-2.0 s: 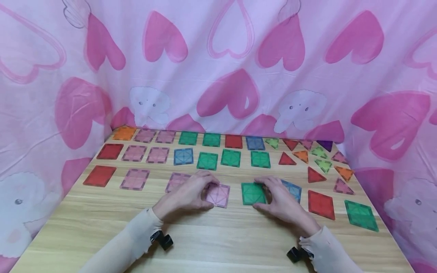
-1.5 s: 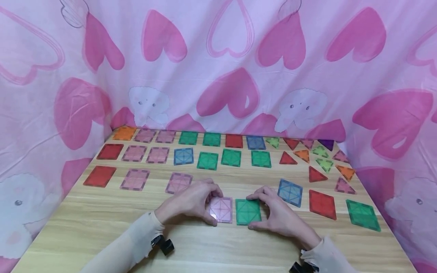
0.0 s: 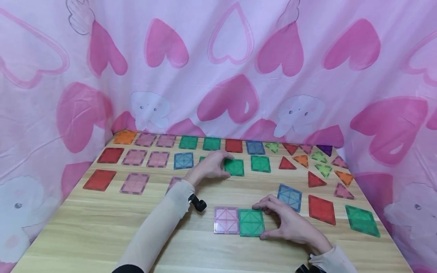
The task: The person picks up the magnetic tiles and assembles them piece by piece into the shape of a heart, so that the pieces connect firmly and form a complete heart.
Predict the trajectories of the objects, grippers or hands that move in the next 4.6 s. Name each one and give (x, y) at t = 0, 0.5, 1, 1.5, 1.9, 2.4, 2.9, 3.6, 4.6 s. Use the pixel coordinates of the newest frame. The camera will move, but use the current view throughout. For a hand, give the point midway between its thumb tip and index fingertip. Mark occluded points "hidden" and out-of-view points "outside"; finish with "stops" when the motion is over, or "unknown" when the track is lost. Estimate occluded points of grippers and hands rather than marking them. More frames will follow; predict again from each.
green square magnetic tile: (234, 167) (229, 185) (224, 195) (226, 195) (226, 195) (226, 195) (228, 197) stops
blue square magnetic tile: (290, 198) (290, 198) (290, 198) (290, 198) (290, 196) (289, 196) (264, 196) (252, 198) (252, 198)
left hand: (233, 168) (228, 188) (222, 199) (222, 200) (222, 199) (222, 198) (224, 200) stops
right hand: (257, 223) (257, 224) (256, 223) (255, 223) (286, 188) (290, 195) (265, 196) (263, 193) (315, 206)

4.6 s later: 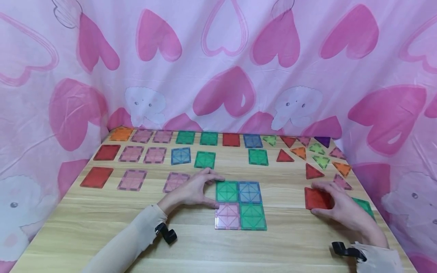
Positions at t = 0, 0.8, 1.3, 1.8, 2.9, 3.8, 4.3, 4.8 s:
red square magnetic tile: (318, 199) (293, 194) (278, 177) (252, 173) stops
green square magnetic tile: (205, 160) (205, 160) (205, 160) (205, 160) (205, 159) (215, 164) (227, 173) (227, 175)
left hand: (223, 194) (223, 194) (223, 194) (224, 194) (207, 160) (214, 169) (224, 178) (221, 182)
right hand: (312, 199) (295, 195) (284, 181) (259, 177) (259, 182) (259, 182) (258, 181) (266, 178)

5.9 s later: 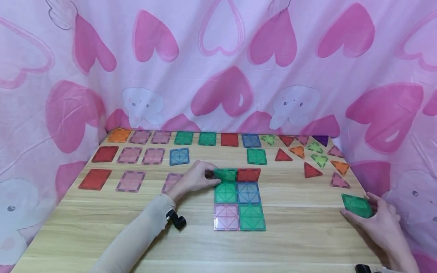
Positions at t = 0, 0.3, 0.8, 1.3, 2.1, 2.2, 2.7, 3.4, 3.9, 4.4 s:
pink square magnetic tile: (227, 217) (227, 217) (227, 217) (227, 217) (227, 217) (226, 216) (220, 208) stops
green square magnetic tile: (252, 218) (252, 218) (252, 218) (252, 218) (252, 218) (251, 216) (245, 208) stops
blue square magnetic tile: (249, 193) (249, 193) (249, 193) (249, 193) (249, 193) (248, 191) (243, 186) stops
red square magnetic tile: (249, 175) (249, 175) (249, 175) (249, 175) (249, 175) (248, 174) (242, 169) stops
green square magnetic tile: (225, 175) (226, 175) (226, 175) (225, 175) (225, 174) (224, 173) (220, 168) stops
green square magnetic tile: (357, 206) (355, 207) (332, 205) (295, 197) (263, 184) (262, 183) (257, 179) stops
green square magnetic tile: (257, 157) (257, 157) (257, 157) (257, 157) (257, 157) (257, 157) (257, 157) (263, 165) (273, 178) (281, 188)
right hand: (362, 202) (359, 204) (334, 206) (294, 196) (264, 187) (262, 185) (263, 174) (268, 175) (274, 183) (280, 187)

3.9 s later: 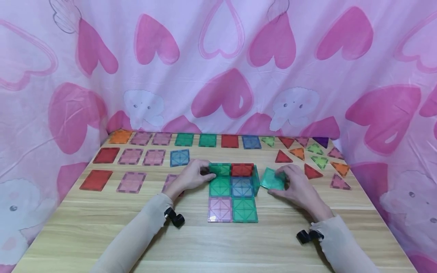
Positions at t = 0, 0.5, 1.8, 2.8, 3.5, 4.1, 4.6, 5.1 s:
pink square magnetic tile: (220, 209) (220, 209) (233, 209) (240, 203) stops
green square magnetic tile: (244, 209) (244, 209) (257, 210) (264, 204) stops
green square magnetic tile: (220, 187) (220, 187) (231, 187) (240, 181) stops
blue square magnetic tile: (242, 187) (242, 187) (253, 187) (261, 182) stops
red square magnetic tile: (242, 170) (242, 170) (253, 170) (262, 166) stops
green square magnetic tile: (220, 169) (220, 169) (230, 170) (240, 164) stops
green square magnetic tile: (256, 180) (256, 180) (267, 180) (275, 176) stops
green square magnetic tile: (272, 180) (280, 189) (273, 200) (281, 195) stops
red square magnetic tile: (229, 141) (229, 141) (229, 141) (230, 145) (222, 160) (221, 173) (229, 174) (228, 174)
left hand: (216, 176) (217, 176) (227, 176) (231, 155) (226, 160) (222, 172) (230, 172) (224, 161)
right hand: (273, 184) (280, 188) (272, 198) (279, 194) stops

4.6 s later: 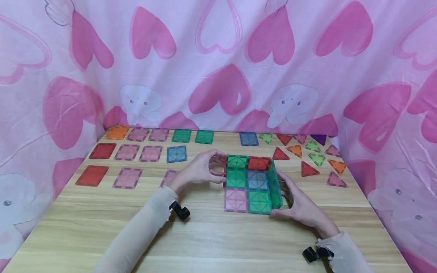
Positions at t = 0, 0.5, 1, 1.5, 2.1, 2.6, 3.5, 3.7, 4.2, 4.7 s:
pink square magnetic tile: (236, 200) (236, 200) (236, 200) (236, 200) (236, 200) (236, 200) (236, 200) (236, 200) (231, 196) (228, 189)
green square magnetic tile: (259, 202) (259, 202) (259, 202) (259, 202) (259, 202) (259, 202) (259, 202) (259, 202) (254, 198) (250, 190)
green square magnetic tile: (236, 178) (236, 178) (236, 178) (236, 178) (236, 178) (236, 178) (236, 178) (236, 178) (231, 175) (228, 168)
blue square magnetic tile: (257, 180) (257, 180) (257, 180) (257, 180) (257, 180) (257, 180) (257, 180) (257, 180) (253, 177) (248, 169)
red square magnetic tile: (258, 164) (258, 164) (258, 164) (258, 164) (258, 164) (258, 164) (258, 164) (258, 164) (254, 160) (249, 154)
green square magnetic tile: (237, 162) (237, 162) (237, 162) (237, 162) (237, 162) (237, 162) (237, 162) (237, 162) (233, 159) (228, 153)
green square magnetic tile: (272, 174) (272, 174) (272, 174) (272, 174) (272, 174) (272, 174) (272, 174) (272, 174) (267, 171) (261, 164)
green square magnetic tile: (276, 191) (276, 191) (276, 191) (276, 192) (276, 193) (276, 193) (275, 190) (273, 189) (270, 187) (265, 180)
red square magnetic tile: (225, 171) (225, 171) (225, 171) (225, 171) (225, 171) (225, 171) (225, 171) (225, 171) (221, 164) (217, 158)
blue square magnetic tile: (249, 139) (249, 139) (249, 139) (249, 139) (249, 139) (234, 148) (207, 156) (205, 181) (219, 185) (216, 179)
left hand: (227, 169) (221, 158) (232, 145) (240, 144) (245, 147) (234, 149) (207, 155) (206, 178) (220, 188) (217, 182)
right hand: (274, 191) (275, 191) (275, 192) (274, 192) (274, 191) (274, 192) (273, 191) (271, 190) (268, 190) (265, 183)

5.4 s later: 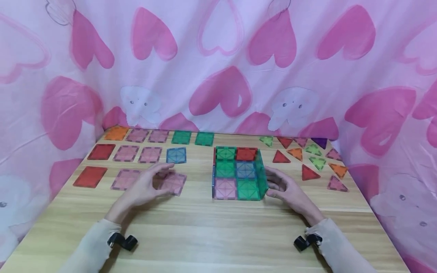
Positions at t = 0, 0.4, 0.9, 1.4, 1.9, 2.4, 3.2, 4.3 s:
pink square magnetic tile: (173, 184) (172, 187) (173, 184) (207, 189) (253, 199) (254, 194) stops
left hand: (174, 180) (173, 184) (175, 180) (209, 191) (255, 201) (256, 195) (196, 138) (185, 158)

